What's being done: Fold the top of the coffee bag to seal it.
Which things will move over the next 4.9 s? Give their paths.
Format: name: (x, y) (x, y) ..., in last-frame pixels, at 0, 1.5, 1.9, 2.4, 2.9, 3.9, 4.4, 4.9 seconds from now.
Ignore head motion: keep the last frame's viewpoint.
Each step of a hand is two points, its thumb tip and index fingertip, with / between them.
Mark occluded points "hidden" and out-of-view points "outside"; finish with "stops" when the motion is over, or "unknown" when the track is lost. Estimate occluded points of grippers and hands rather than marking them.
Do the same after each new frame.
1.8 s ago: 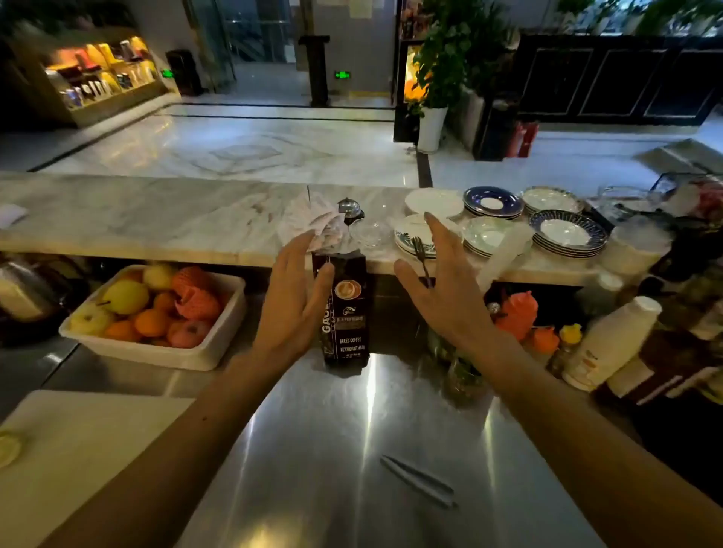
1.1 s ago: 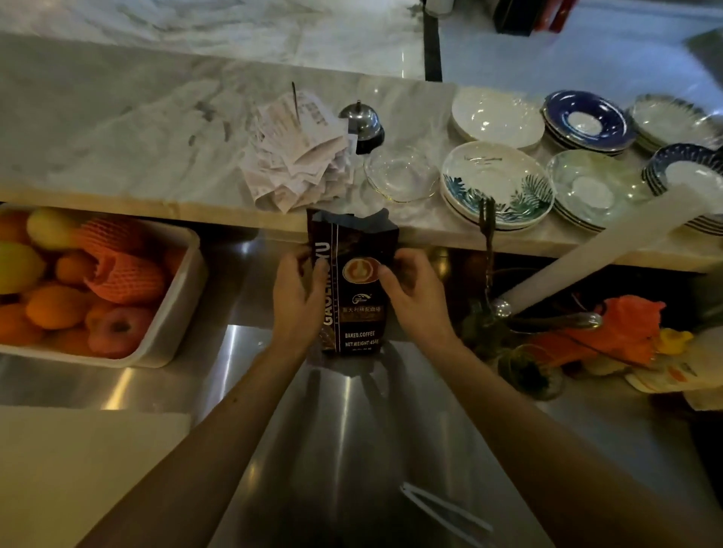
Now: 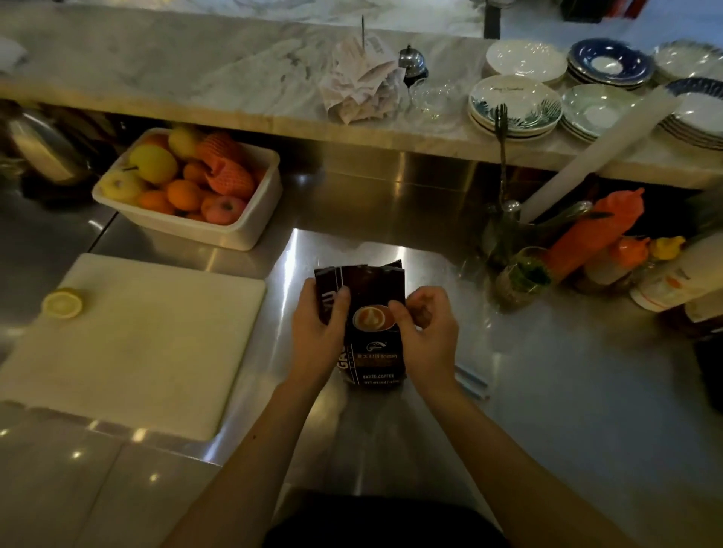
black coffee bag: (366, 328) (352, 356) (352, 361) (352, 360) (356, 358) (350, 357) (350, 368) (352, 368)
left hand: (344, 287)/(341, 288) (336, 305)/(342, 302) (336, 319)/(344, 318) (328, 329)/(336, 318) (330, 329)/(345, 322) (318, 337)/(330, 319) (307, 335)/(329, 328) (335, 338)/(334, 324)
right hand: (396, 301)/(407, 302) (392, 292)/(387, 309) (371, 313)/(368, 310) (383, 316)/(372, 312) (385, 327)/(375, 323) (379, 319)/(365, 310) (399, 342)/(381, 345) (368, 337)/(357, 325)

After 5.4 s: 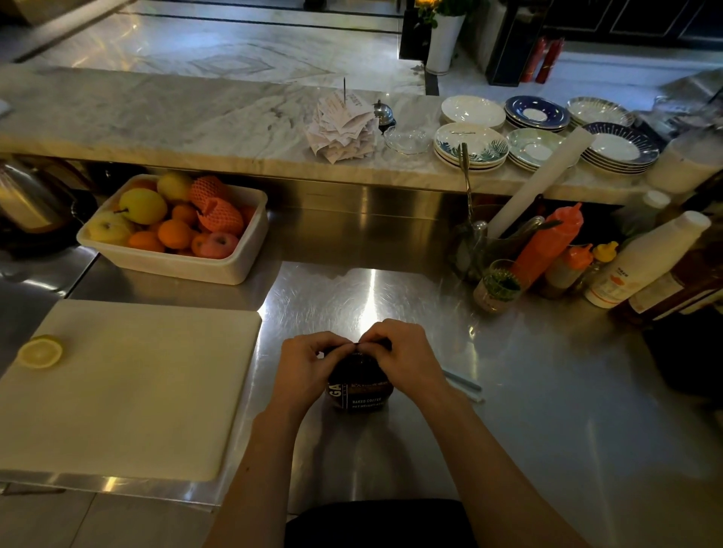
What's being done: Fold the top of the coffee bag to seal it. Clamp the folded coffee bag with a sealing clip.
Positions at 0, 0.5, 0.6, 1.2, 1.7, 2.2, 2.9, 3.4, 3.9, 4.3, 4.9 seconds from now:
light blue sealing clip: (460, 384) (460, 384) (460, 384) (460, 384) (460, 384) (460, 384) (460, 384) (460, 384) (451, 364) (442, 358) (431, 364)
left hand: (349, 346)/(355, 345) (343, 347)/(349, 346) (339, 344)/(344, 345) (343, 355)/(346, 351) (342, 363)/(344, 348) (361, 361)/(356, 351) (345, 362)/(349, 354) stops
right hand: (362, 342)/(357, 342) (383, 340)/(371, 341) (382, 339)/(374, 338) (378, 343)/(379, 335) (381, 356)/(380, 344) (381, 362)/(382, 359) (380, 359)/(384, 354) (406, 366)/(409, 344) (467, 397)/(467, 392) (444, 393)/(442, 394) (438, 362)/(433, 356)

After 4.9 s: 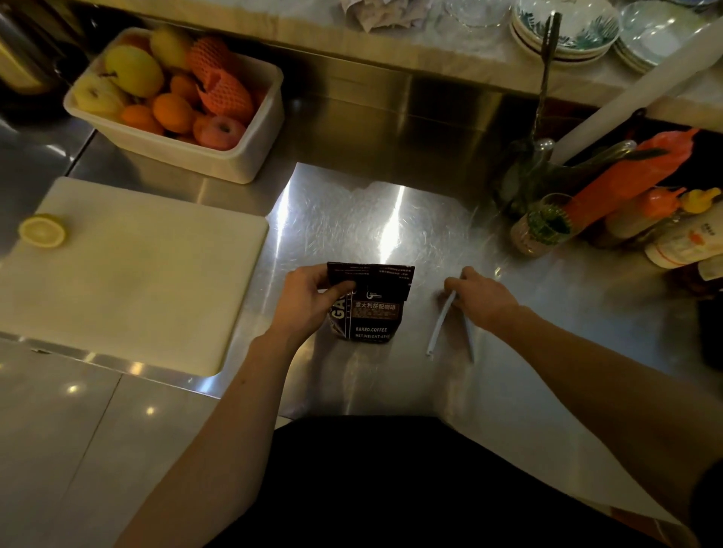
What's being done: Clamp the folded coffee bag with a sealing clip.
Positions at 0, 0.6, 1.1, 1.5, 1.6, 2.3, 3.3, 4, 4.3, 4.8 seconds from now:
light blue sealing clip: (445, 321) (439, 293) (372, 276) (360, 283) (358, 283) (362, 275) (368, 272) (368, 274) (367, 274) (360, 274)
left hand: (349, 283)/(354, 271) (349, 280)/(352, 268) (352, 281)/(354, 265) (353, 286)/(355, 269) (355, 285)/(357, 270) (356, 283)/(357, 270) (344, 275)/(341, 258) (343, 272)/(341, 268) (355, 282)/(355, 262) (359, 282)/(362, 265)
right hand: (453, 300)/(449, 293) (469, 298)/(468, 295) (425, 276)/(420, 271) (413, 279)/(404, 267) (410, 282)/(402, 267) (406, 275)/(401, 263) (412, 274)/(406, 267) (411, 273)/(406, 266) (409, 273)/(408, 265) (365, 276)/(370, 267)

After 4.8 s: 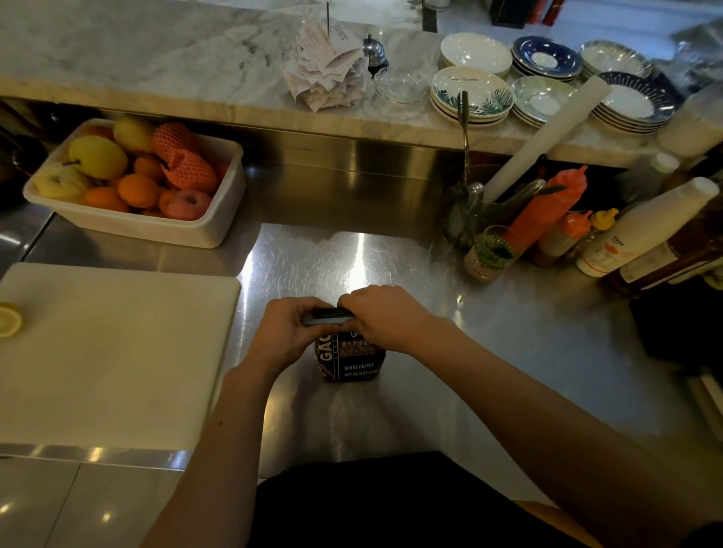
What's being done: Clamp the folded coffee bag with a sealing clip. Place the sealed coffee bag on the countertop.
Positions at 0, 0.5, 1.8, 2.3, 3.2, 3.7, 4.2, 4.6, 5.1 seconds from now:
black coffee bag: (350, 349) (349, 351) (344, 338) (250, 347) outside hidden hidden hidden hidden
light blue sealing clip: (337, 318) (338, 322) (335, 316) (236, 324) outside hidden hidden hidden hidden
left hand: (336, 326)/(336, 310) (327, 328)/(329, 313) (315, 332)/(311, 307) (212, 343)/(201, 324) outside unknown
right hand: (341, 319)/(344, 311) (353, 322)/(350, 313) (376, 315)/(372, 301) (290, 314)/(285, 296) outside unknown

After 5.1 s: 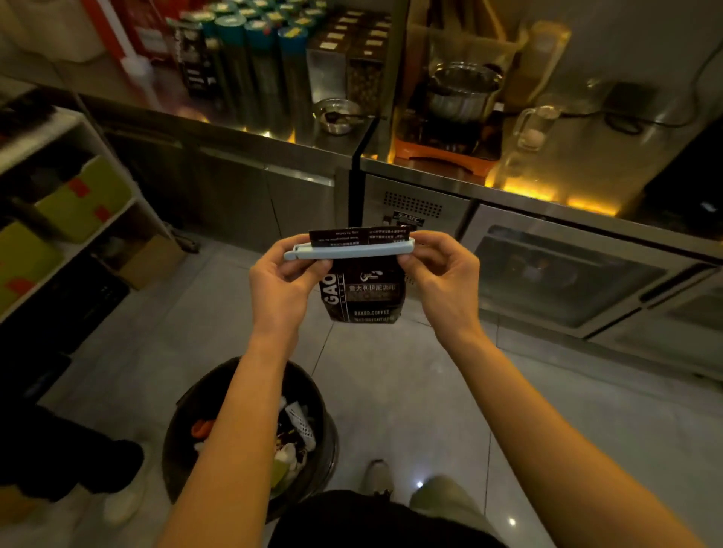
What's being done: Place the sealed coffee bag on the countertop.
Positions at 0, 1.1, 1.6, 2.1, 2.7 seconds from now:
black coffee bag: (363, 279) (254, 74) (201, 53) (199, 63) (180, 58)
light blue sealing clip: (351, 250) (244, 58) (197, 41) (197, 54) (183, 48)
left hand: (329, 263)/(316, 236) (225, 64)/(214, 48) (183, 49)/(176, 36) (181, 52)/(179, 46) (170, 49)/(170, 43)
right hand: (404, 255)/(408, 236) (267, 56)/(265, 42) (221, 44)/(218, 31) (216, 55)/(216, 47) (199, 53)/(202, 50)

